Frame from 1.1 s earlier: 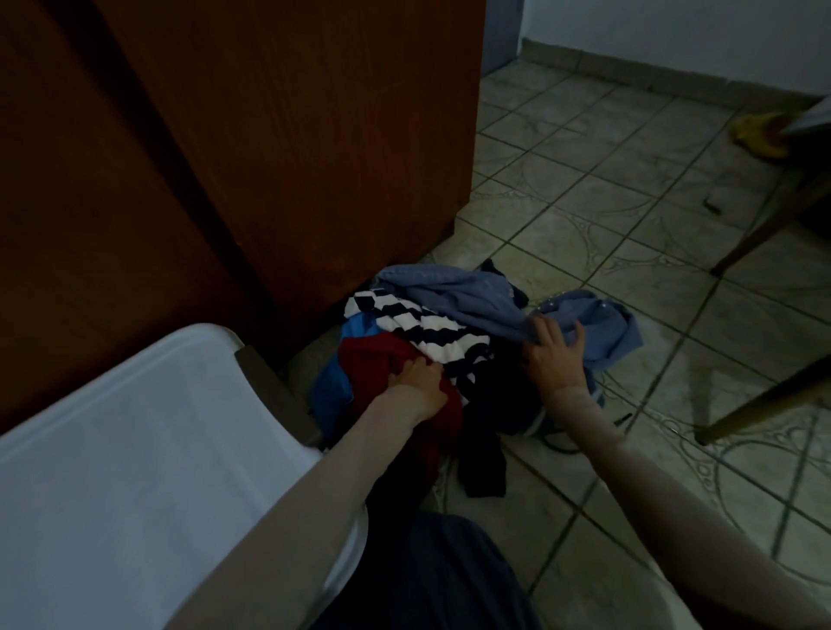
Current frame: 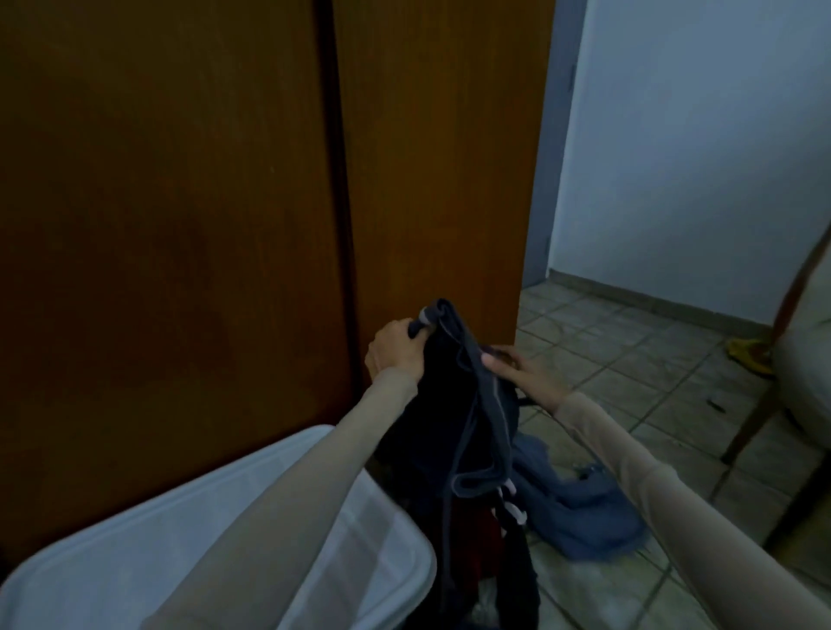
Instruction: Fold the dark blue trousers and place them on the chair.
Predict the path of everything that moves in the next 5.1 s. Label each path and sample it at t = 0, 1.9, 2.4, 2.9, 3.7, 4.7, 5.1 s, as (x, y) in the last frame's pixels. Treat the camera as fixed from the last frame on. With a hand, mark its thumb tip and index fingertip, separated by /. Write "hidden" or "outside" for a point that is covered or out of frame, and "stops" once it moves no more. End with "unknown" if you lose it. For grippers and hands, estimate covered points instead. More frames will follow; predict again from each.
dark blue trousers with striped waistband: (454, 422) (440, 432) (258, 577) (218, 614) (233, 605) (236, 594) (215, 629)
left hand: (425, 320)/(421, 342) (342, 393)/(351, 379) unknown
right hand: (471, 357)/(481, 348) (478, 257)/(477, 248) (159, 424)/(143, 427) (81, 591)/(79, 545) (245, 589)/(243, 562) (346, 531)/(330, 526) outside/(279, 620)

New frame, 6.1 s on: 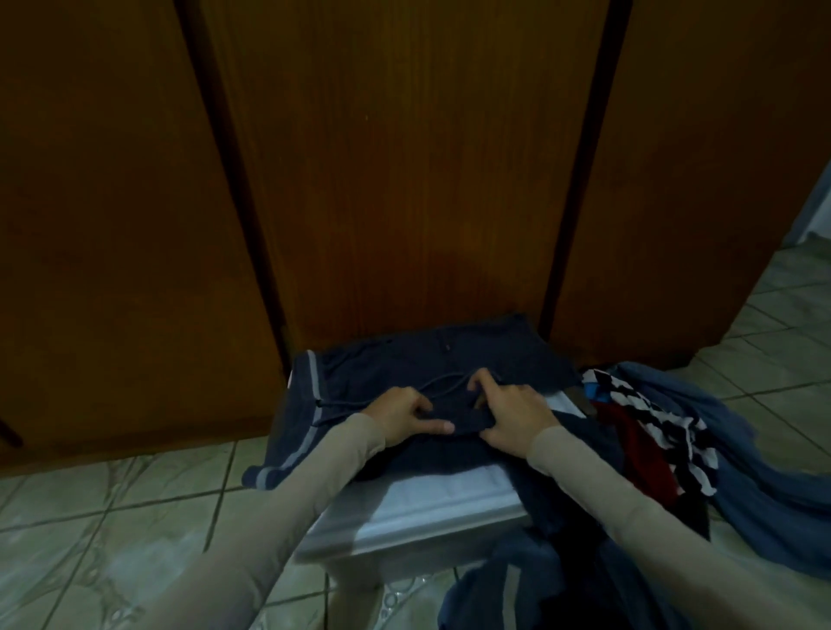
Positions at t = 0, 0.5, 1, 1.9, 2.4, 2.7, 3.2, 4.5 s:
dark blue trousers with striped waistband: (435, 396) (442, 390) (437, 380) (434, 380) (434, 380) (441, 391) (446, 405) (402, 409)
left hand: (455, 429)/(430, 432) (413, 370)/(415, 350) (377, 337)/(379, 332) (447, 356)/(434, 343) (420, 355)/(390, 335) (426, 369)/(400, 344) (445, 409)/(421, 377) (412, 356)/(420, 384)
right hand: (478, 423)/(469, 388) (503, 360)/(490, 337) (513, 313)/(506, 309) (446, 358)/(446, 332) (454, 360)/(478, 325) (465, 374)/(492, 335) (485, 389)/(515, 346) (410, 378)/(414, 353)

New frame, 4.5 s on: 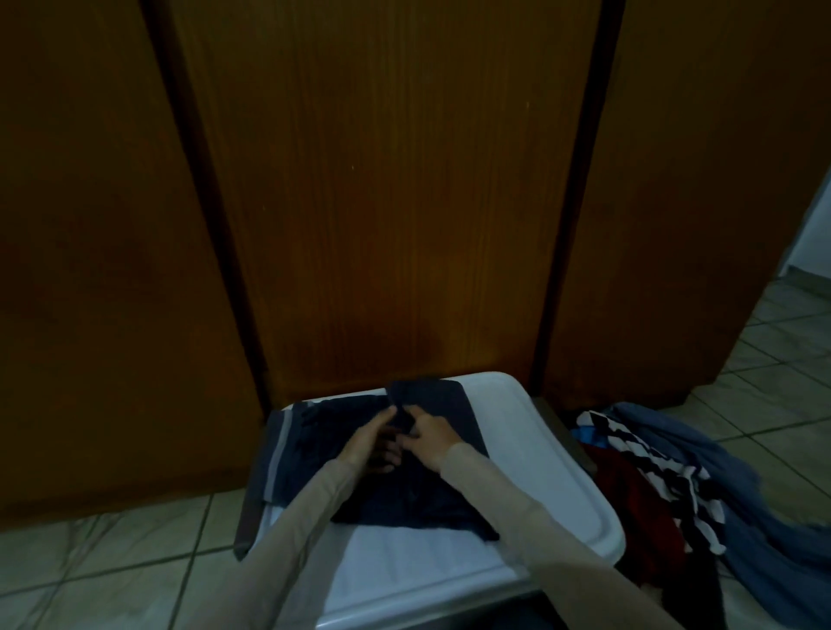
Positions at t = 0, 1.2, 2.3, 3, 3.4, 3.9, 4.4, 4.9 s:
dark blue trousers with striped waistband: (390, 468) (395, 471) (430, 473) (441, 440) (439, 438) (444, 438) (433, 439) (436, 441)
left hand: (400, 408)/(408, 438) (405, 496)/(401, 458) (369, 491)/(382, 455) (381, 408)/(375, 423) (375, 410)/(370, 442) (386, 389)/(368, 393) (367, 388)/(369, 396) (421, 399)/(415, 376)
right hand: (398, 433)/(402, 404) (435, 437)/(432, 426) (501, 475)/(467, 437) (486, 439)/(495, 459) (497, 426)/(510, 441) (504, 382)/(511, 396) (499, 389)/(505, 398) (430, 403)/(442, 379)

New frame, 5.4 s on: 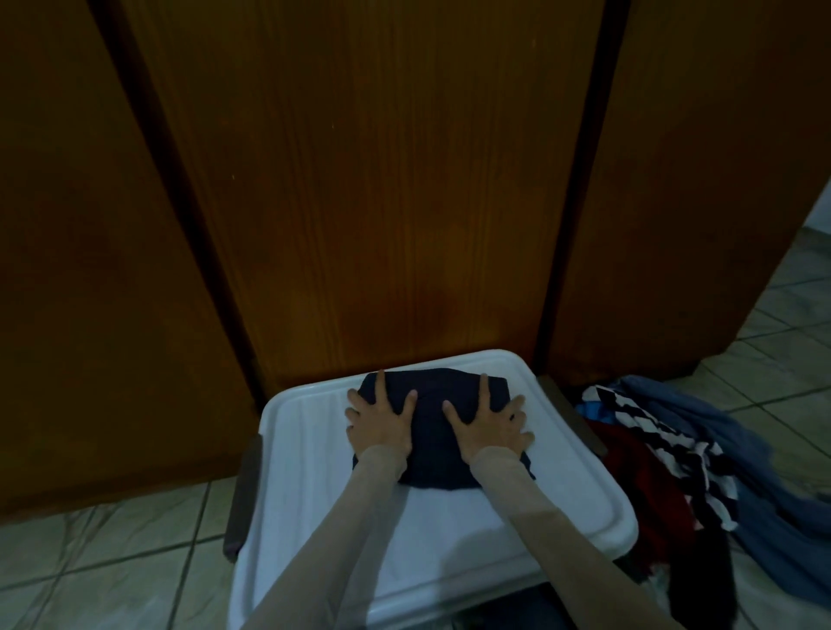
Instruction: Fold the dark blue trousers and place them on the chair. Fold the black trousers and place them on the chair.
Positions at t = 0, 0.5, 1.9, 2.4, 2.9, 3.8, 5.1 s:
dark blue trousers with striped waistband: (436, 426) (441, 429) outside hidden hidden hidden hidden
left hand: (411, 390)/(375, 371) (409, 408)/(370, 383) outside unknown
right hand: (447, 400)/(491, 375) (468, 411)/(506, 387) unknown

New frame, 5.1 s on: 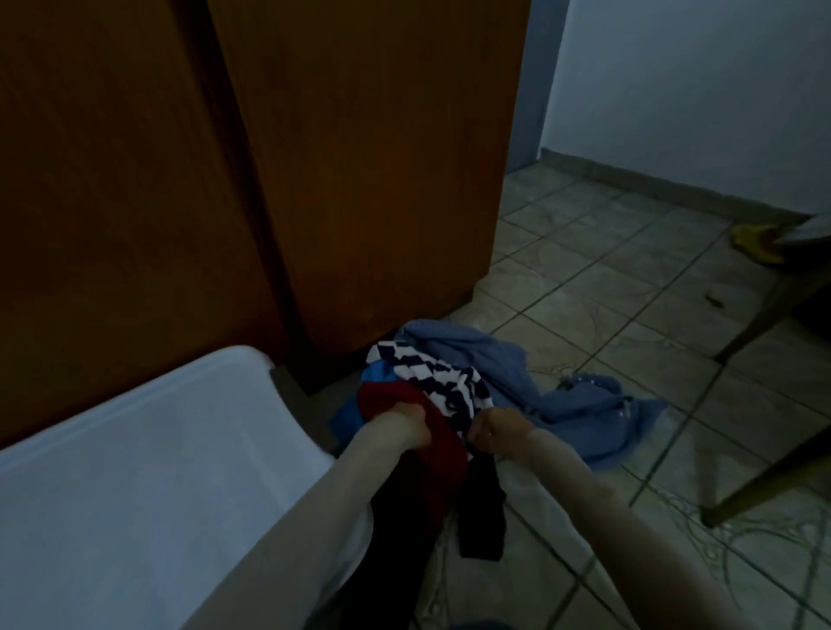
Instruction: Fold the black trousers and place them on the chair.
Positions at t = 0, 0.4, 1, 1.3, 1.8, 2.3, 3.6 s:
black trousers: (403, 539) (396, 550) (419, 528) (469, 484) (479, 401) (464, 352) (422, 263)
right hand: (479, 440)/(475, 457) (415, 524)/(436, 513) (440, 491)/(440, 481) (469, 406)/(473, 389) (480, 273)/(488, 246) (445, 371)/(514, 73) outside

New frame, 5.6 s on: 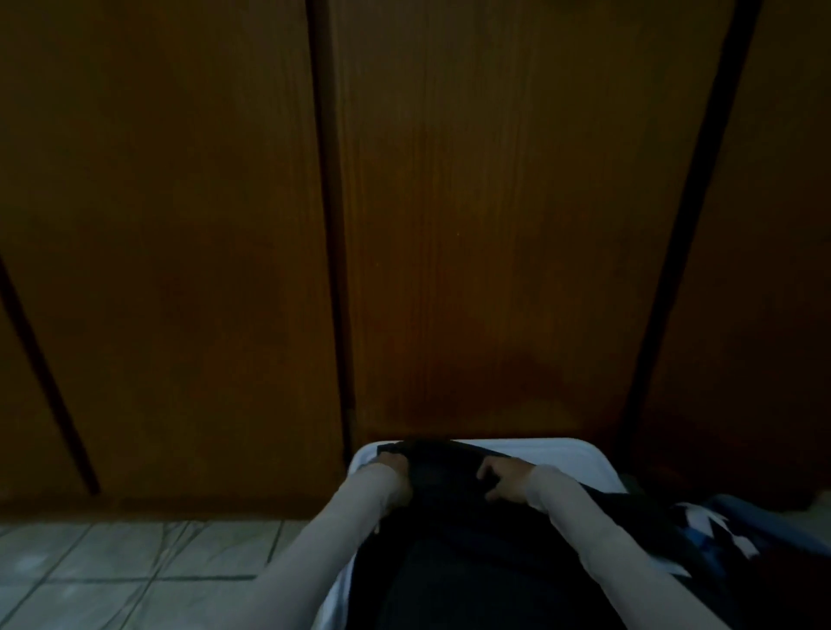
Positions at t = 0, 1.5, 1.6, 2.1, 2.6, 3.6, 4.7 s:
black trousers: (474, 546) (512, 533) (513, 534) (503, 529) (512, 537) (526, 524) (527, 547)
left hand: (413, 488)/(414, 485) (543, 472)/(559, 449) (562, 469)/(578, 448) (580, 488)/(569, 448) (586, 477)/(579, 452) (664, 461)/(656, 464) (687, 551)/(681, 553)
right hand: (485, 492)/(478, 475) (639, 474)/(631, 456) (636, 473)/(628, 461) (624, 470)/(602, 460) (646, 475)/(639, 475) (698, 530)/(686, 514) (738, 612)/(731, 604)

